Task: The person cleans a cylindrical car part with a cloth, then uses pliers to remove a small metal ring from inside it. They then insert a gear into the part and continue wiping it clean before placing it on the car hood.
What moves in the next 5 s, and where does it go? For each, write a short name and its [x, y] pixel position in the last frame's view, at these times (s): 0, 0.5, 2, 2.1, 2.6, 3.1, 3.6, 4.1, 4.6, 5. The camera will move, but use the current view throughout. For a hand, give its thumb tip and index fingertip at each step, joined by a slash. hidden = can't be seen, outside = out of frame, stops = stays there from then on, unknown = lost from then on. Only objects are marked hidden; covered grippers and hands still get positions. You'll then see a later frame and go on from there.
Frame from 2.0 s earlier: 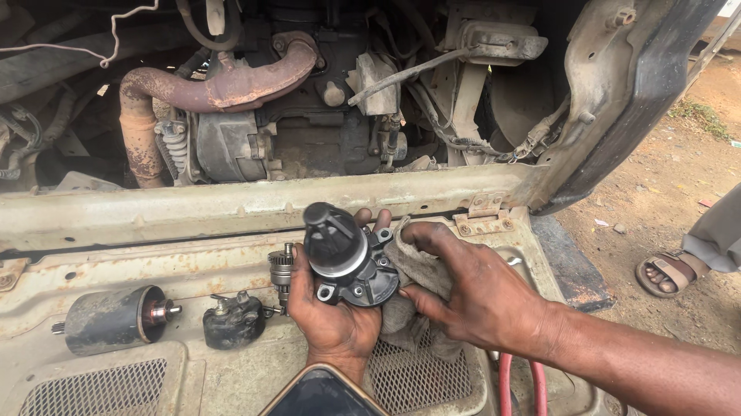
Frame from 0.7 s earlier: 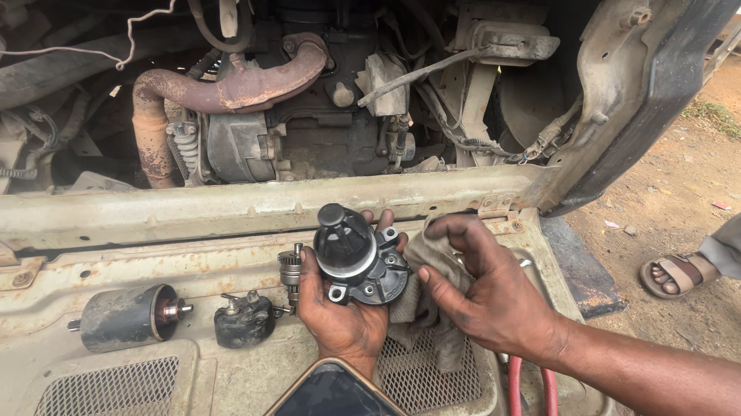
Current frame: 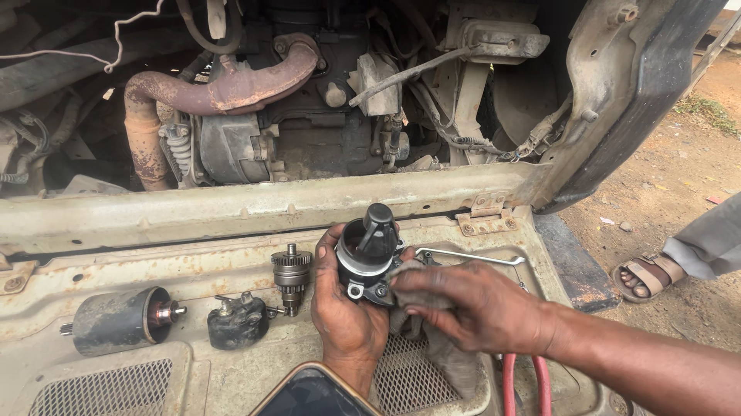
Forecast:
black starter motor housing with silver band: [370, 254] [390, 257] [390, 258] [391, 255] [404, 283] [409, 288] [415, 294] [434, 301] [405, 274] [425, 282]
grey cloth rag: [428, 321] [404, 291] [455, 289] [470, 254] [438, 317] [476, 330] [463, 338] [476, 311] [475, 262] [482, 250]
left hand: [312, 248]/[344, 224] [338, 242]/[368, 229] [350, 251]/[356, 227] [359, 254]/[360, 231] [427, 280]/[417, 254] [420, 293]/[432, 236] [423, 316]/[402, 223] [465, 324]/[453, 238] [418, 282]/[421, 224] [407, 274]/[411, 217]
right hand: [417, 317]/[395, 281] [423, 335]/[382, 318] [474, 244]/[460, 228] [488, 227]/[464, 193] [466, 314]/[461, 253] [430, 304]/[432, 307] [450, 254]/[416, 291] [455, 275]/[442, 280] [416, 265]/[416, 212] [447, 224]/[449, 238]

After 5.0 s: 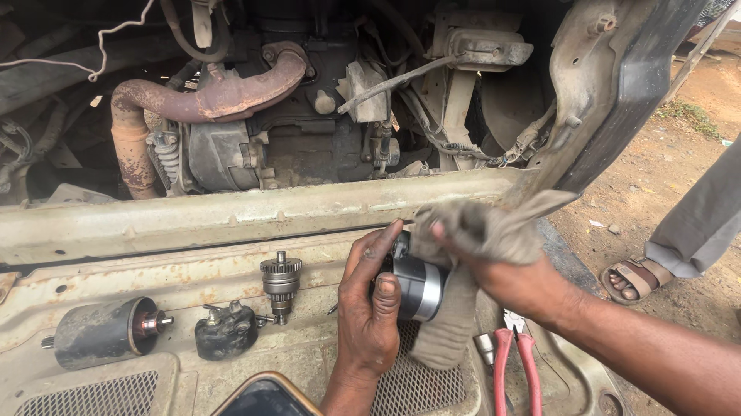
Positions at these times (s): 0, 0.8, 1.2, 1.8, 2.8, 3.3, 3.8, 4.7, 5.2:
black starter motor housing with silver band: [413, 287] [401, 289] [392, 291] [394, 288] [403, 276] [365, 254] [381, 256] [427, 286] [408, 307]
grey cloth rag: [469, 254] [474, 277] [459, 260] [426, 271] [518, 307] [460, 240] [448, 269] [476, 258] [480, 269]
left hand: [395, 279]/[399, 223] [418, 287]/[377, 227] [374, 284]/[356, 224] [359, 268]/[361, 223] [382, 270]/[361, 221] [377, 258]/[327, 230] [379, 260]/[341, 233] [383, 270]/[371, 233] [456, 317]/[417, 246]
right hand: [434, 229]/[437, 243] [440, 283]/[433, 270] [416, 297]/[422, 204] [395, 317]/[400, 283] [487, 242]/[470, 259] [449, 262]/[462, 264] [438, 256]/[445, 203] [434, 254]/[434, 249] [478, 223]/[476, 223]

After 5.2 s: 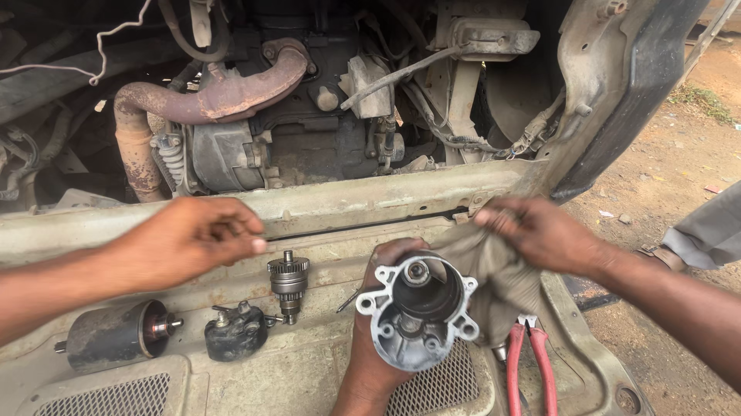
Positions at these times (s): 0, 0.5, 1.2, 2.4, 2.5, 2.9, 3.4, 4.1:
black starter motor housing with silver band: [417, 310] [415, 296] [407, 293] [436, 325] [428, 318] [446, 326] [424, 321] [373, 303]
grey cloth rag: [492, 272] [502, 250] stops
red-handled pliers: [529, 352] [529, 352] [593, 239] [495, 321] [540, 287] [507, 313] [546, 283] [530, 351]
left hand: [466, 319]/[424, 246] [459, 304]/[405, 234] [451, 308]/[410, 244] [458, 299]/[423, 256] [460, 306]/[422, 255] [462, 314]/[418, 258] [468, 311]/[415, 250] [404, 338]/[408, 253]
right hand: [486, 219]/[484, 220] [556, 395]/[505, 369] [569, 277]/[596, 199] [469, 313]/[472, 244] [458, 307]/[462, 237] [441, 262]/[449, 192] [500, 203]/[515, 146] [493, 331]/[491, 268]

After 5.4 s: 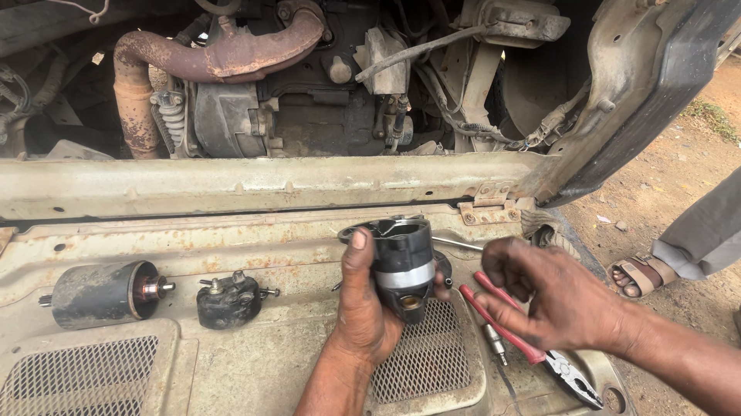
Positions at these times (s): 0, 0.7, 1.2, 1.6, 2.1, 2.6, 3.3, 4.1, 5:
black starter motor housing with silver band: [401, 266] [428, 266] [422, 278] [420, 291] [420, 295] [417, 296] [416, 302] [423, 300] [427, 321]
red-handled pliers: [530, 341] [550, 311] [663, 190] [542, 214] [436, 238] [463, 222] [420, 257] [473, 226] [415, 306]
left hand: [356, 240]/[425, 242] [369, 246]/[445, 252] [404, 244]/[456, 263] [400, 259]/[445, 257] [397, 253]/[442, 265] [393, 258]/[441, 268] [393, 256]/[434, 266] [393, 259]/[433, 266] [398, 256]/[434, 259]
right hand: [475, 316]/[472, 270] [507, 294]/[512, 247] outside [684, 99]/[650, 123] [464, 157]/[471, 154] [511, 138]/[519, 120] [440, 184]/[450, 171] [511, 153]/[514, 160] [425, 219]/[434, 192]

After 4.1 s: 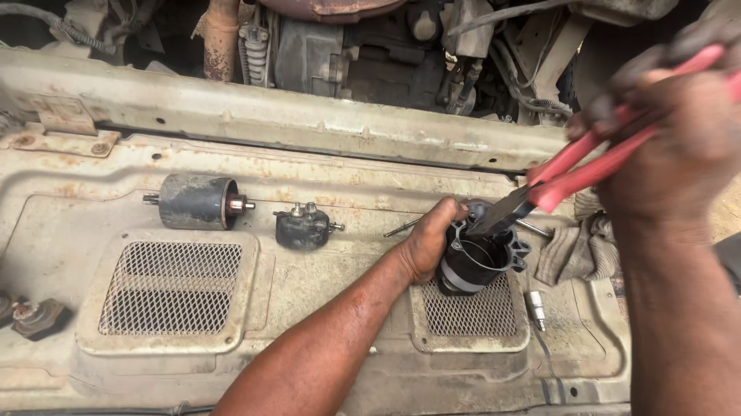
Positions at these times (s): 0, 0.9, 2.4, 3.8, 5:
black starter motor housing with silver band: [478, 248] [478, 269] [469, 246] [341, 142] [389, 156]
red-handled pliers: [573, 168] [513, 227] [525, 197] [554, 262] [554, 262]
metal pinion gear with shaft: hidden hidden outside hidden [489, 116]
left hand: [457, 207]/[492, 220] [461, 205]/[493, 214] [455, 190]/[493, 201] [247, 115]/[326, 75] [385, 112]/[396, 137]
right hand: [630, 100]/[630, 109] [532, 154]/[547, 129] [565, 159]/[582, 137] [332, 224]/[334, 191] [468, 143]/[469, 125]

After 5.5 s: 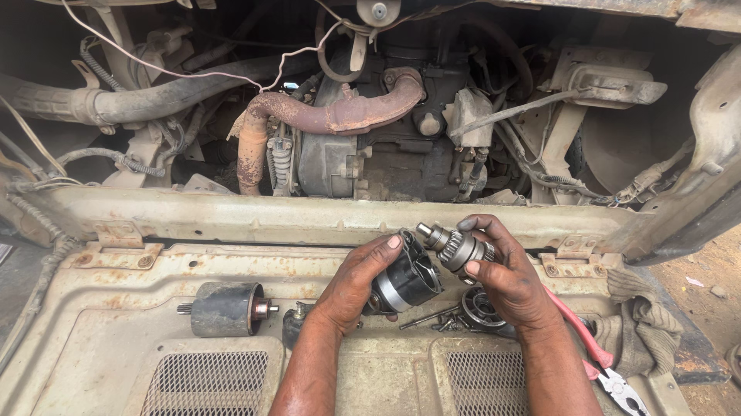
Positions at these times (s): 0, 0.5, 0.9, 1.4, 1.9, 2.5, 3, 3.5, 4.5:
black starter motor housing with silver band: [401, 277] [405, 280] [416, 276] [419, 277] [418, 271] [413, 272] [416, 275] [414, 273] [411, 262]
metal pinion gear with shaft: [457, 248] [448, 260] [428, 253] [435, 260] [428, 250] [424, 247] [427, 253] [426, 250] hidden
left hand: [393, 237]/[412, 245] [396, 239]/[411, 249] [395, 232]/[427, 256] [403, 237]/[419, 244] [395, 235]/[415, 248] [390, 231]/[413, 246] [394, 232]/[414, 228] [392, 232]/[413, 222] [443, 265]/[411, 211]
right hand: [473, 270]/[460, 230] [464, 272]/[457, 233] [441, 268]/[433, 244] [440, 257]/[437, 256] [436, 243]/[434, 247] [431, 241]/[429, 248] [436, 259]/[431, 260] [438, 253]/[432, 254] [439, 250]/[430, 266]

